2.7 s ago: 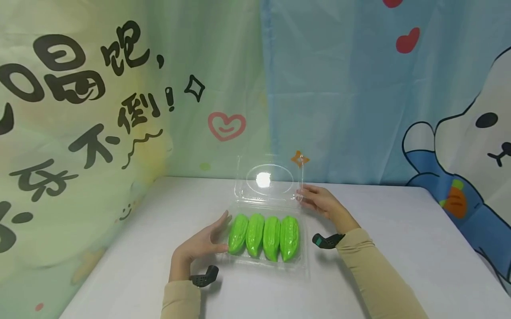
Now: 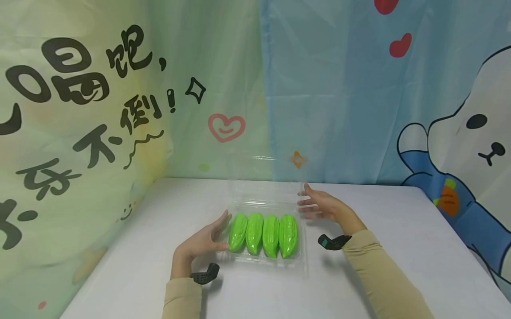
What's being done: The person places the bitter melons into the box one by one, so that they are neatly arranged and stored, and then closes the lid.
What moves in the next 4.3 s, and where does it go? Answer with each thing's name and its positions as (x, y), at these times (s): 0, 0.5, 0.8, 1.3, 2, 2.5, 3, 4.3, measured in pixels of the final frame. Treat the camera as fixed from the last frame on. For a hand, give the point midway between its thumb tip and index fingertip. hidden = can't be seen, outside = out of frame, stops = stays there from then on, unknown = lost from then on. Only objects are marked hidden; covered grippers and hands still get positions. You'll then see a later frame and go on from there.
clear plastic clamshell box: (265, 216) (265, 219) (265, 223) (264, 228) stops
right hand: (306, 189) (305, 195) (305, 198) (306, 200) (305, 204) (305, 206) (305, 206) (305, 215)

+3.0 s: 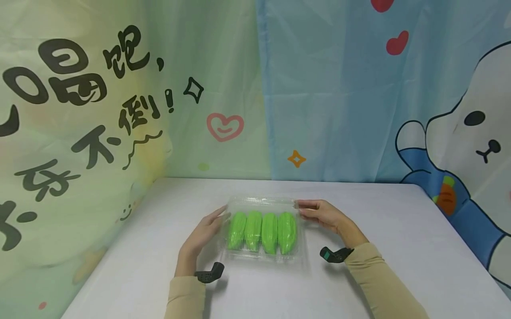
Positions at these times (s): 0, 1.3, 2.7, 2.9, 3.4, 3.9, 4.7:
clear plastic clamshell box: (263, 230) (262, 230) (262, 229) (262, 228) (263, 226) (266, 223) (267, 220)
left hand: (233, 208) (232, 218) (230, 228) (231, 229) (232, 228) (234, 226) (235, 234)
right hand: (303, 205) (304, 214) (305, 232) (306, 234) (306, 233) (309, 228) (311, 242)

